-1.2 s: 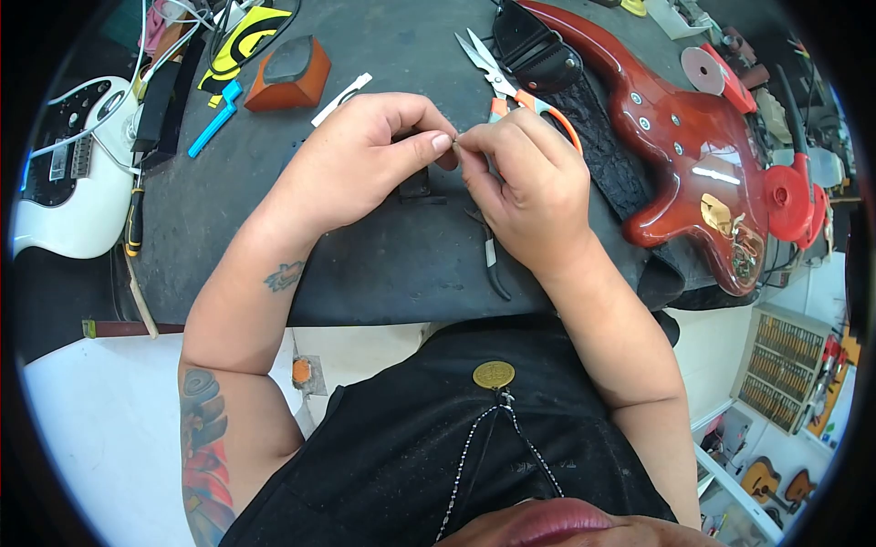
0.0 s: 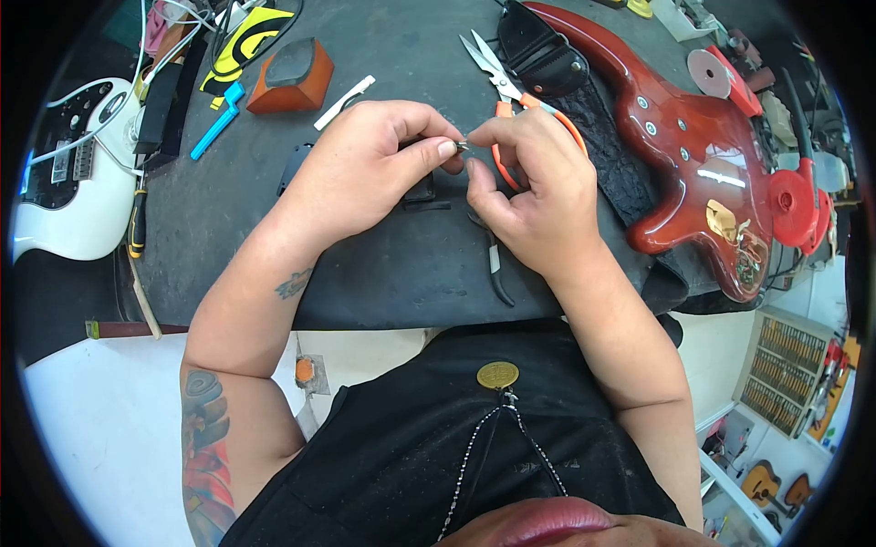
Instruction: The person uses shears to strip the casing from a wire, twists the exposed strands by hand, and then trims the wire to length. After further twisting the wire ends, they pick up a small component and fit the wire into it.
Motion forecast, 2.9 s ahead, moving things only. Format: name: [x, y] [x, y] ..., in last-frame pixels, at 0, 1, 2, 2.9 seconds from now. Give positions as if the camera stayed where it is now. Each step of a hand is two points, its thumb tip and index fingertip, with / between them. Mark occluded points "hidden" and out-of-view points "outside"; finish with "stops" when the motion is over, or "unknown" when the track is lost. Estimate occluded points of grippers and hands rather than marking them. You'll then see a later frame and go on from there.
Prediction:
thin black-and-white twisted wire: [461, 145] [463, 144] [380, 128] [385, 128]
left hand: [452, 148]/[450, 149] [448, 141]/[452, 140] [352, 118]/[359, 91] [360, 124]/[354, 106]
right hand: [482, 166]/[485, 141] [479, 158]/[487, 147] [407, 150]/[418, 147] [415, 150]/[430, 147]

